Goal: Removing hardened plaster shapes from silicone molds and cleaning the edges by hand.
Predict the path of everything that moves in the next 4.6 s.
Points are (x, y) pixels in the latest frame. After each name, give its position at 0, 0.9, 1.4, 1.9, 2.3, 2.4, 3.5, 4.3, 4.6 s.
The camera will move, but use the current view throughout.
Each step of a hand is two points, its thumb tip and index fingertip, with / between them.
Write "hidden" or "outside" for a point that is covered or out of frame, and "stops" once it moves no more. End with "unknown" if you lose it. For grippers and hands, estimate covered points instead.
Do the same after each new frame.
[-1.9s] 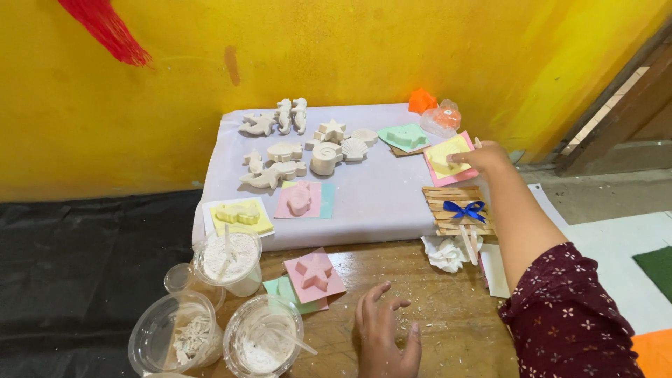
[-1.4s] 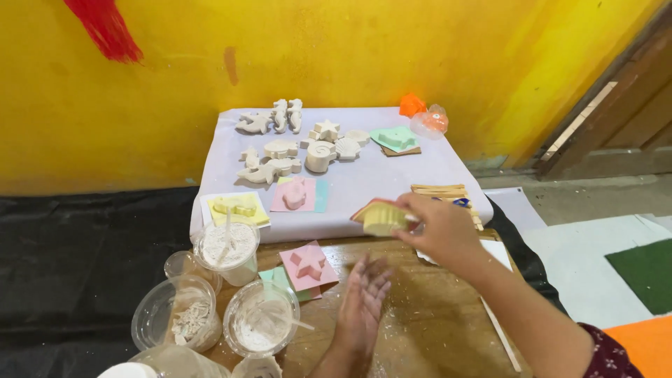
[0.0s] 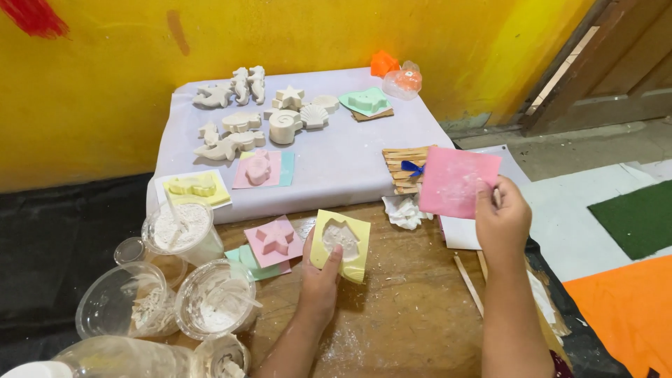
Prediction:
yellow silicone shell mold: (341, 245) (342, 247) (344, 251) (343, 256) (349, 259) (350, 258) (355, 267) (341, 264) (356, 271)
pink square card: (459, 183) (450, 228) (462, 227) stops
white plaster scallop shell: (340, 240) (341, 245) (343, 251) (343, 256) (350, 258) (351, 257) (358, 267) (339, 263) (358, 271)
small wooden stick: (497, 196) (462, 205) (391, 241) (383, 246) (393, 237) (395, 236) (392, 244) (401, 236) (391, 248)
left hand: (339, 248)/(319, 228) (320, 244)/(316, 232) (319, 243)/(318, 242) (322, 242)/(333, 253) (327, 244)/(329, 250) (330, 243)/(337, 246) (349, 249)/(354, 246) (324, 241)/(329, 249) (347, 247)/(351, 256)
right hand: (485, 187)/(480, 198) (444, 199)/(438, 207) (360, 242)/(361, 251) (361, 243)/(361, 252) (363, 238)/(367, 247) (365, 240)/(369, 243) (365, 239)/(364, 243) (374, 235)/(375, 248) (361, 245)/(358, 246)

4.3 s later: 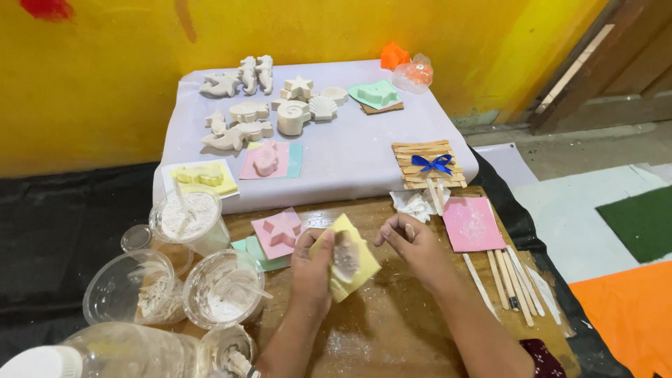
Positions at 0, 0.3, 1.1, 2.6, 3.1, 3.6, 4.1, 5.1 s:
yellow silicone shell mold: (348, 257) (363, 265) (363, 262) (388, 220) (367, 234) (355, 226) (366, 225) (370, 223)
white plaster scallop shell: (345, 256) (365, 265) (362, 262) (386, 229) (360, 246) (349, 240) (354, 240) (354, 245)
small wooden stick: (410, 231) (399, 242) (409, 229) (433, 230) (408, 239) (396, 252) (405, 245) (412, 234)
left hand: (331, 234)/(336, 242) (354, 241)/(358, 250) (344, 241)/(346, 246) (366, 250)/(356, 229) (378, 257)/(353, 223) (356, 245)/(338, 220) (354, 245)/(343, 223) (360, 251)/(348, 226)
right hand: (382, 229)/(383, 242) (368, 239)/(365, 240) (376, 233)/(386, 243) (407, 217)/(411, 231) (376, 235)/(382, 245) (367, 249)/(372, 238) (385, 232)/(386, 237) (392, 229)/(392, 226)

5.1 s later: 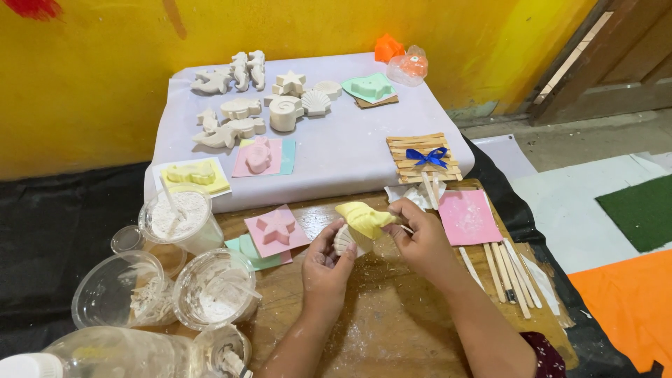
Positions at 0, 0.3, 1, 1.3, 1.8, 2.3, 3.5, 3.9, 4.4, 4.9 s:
yellow silicone shell mold: (364, 218) (378, 205) (374, 233) (381, 236) (370, 230) (380, 245) (386, 188) (332, 199) (275, 223) (275, 223)
white plaster scallop shell: (349, 240) (353, 238) (368, 274) (365, 285) (360, 283) (363, 285) (351, 246) (355, 254) (356, 246) (358, 238)
small wooden stick: (406, 229) (422, 218) (416, 221) (419, 219) (402, 224) hidden (411, 210) (362, 216) (335, 234) (393, 233)
left hand: (354, 247)/(342, 221) (347, 243)/(339, 222) (366, 249)/(369, 243) (363, 248)/(368, 264) (354, 244)/(358, 266) (359, 248)/(367, 264) (345, 244)/(346, 229) (368, 257)/(360, 236) (359, 261)/(361, 242) (355, 249)/(342, 224)
right hand: (387, 224)/(387, 221) (393, 212)/(398, 211) (388, 230)/(388, 218) (379, 231)/(404, 227) (394, 231)/(401, 230) (394, 245)/(377, 234) (406, 205)/(410, 198) (347, 215)/(354, 211) (330, 238)/(320, 218) (364, 248)/(362, 233)

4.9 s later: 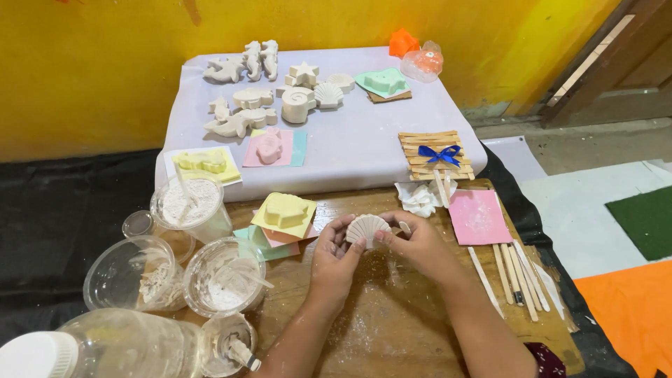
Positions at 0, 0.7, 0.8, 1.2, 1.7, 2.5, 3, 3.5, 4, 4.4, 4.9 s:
white plaster scallop shell: (368, 231) (366, 230) (365, 230) (357, 235) (358, 240) (365, 251) (368, 254) stops
small wooden stick: (404, 228) (390, 248) (402, 243) (386, 221) (383, 234) (391, 236) (392, 242) stops
left hand: (364, 242)/(352, 217) (360, 240)/(351, 218) (354, 237)/(350, 215) (357, 243)/(344, 213) (383, 260)/(353, 222) (387, 267)/(372, 229) (387, 267)/(379, 238) (386, 274)/(382, 240) (389, 272)/(386, 240) (384, 276)/(383, 242) (383, 270)/(379, 239)
right hand: (374, 241)/(372, 226) (362, 259)/(367, 243) (366, 249)/(369, 230) (395, 224)/(379, 225) (391, 234)/(383, 236) (390, 248)/(384, 236) (387, 256)/(384, 244) (386, 251)/(389, 248) (385, 250)/(390, 244) (385, 258)/(386, 248) (382, 257)/(385, 245)

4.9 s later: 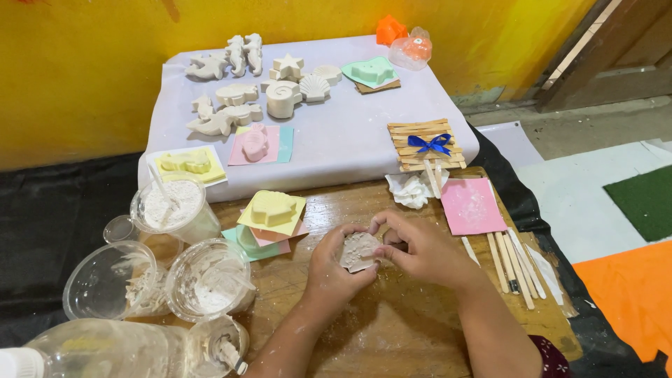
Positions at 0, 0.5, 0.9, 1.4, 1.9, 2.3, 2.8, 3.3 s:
right hand: (372, 251)/(374, 239) (372, 253)/(377, 241) (371, 252)/(374, 240) (377, 245)/(376, 237) (372, 250)/(376, 240) (377, 265)/(376, 242) (375, 255)/(375, 238) (375, 245)/(383, 232)

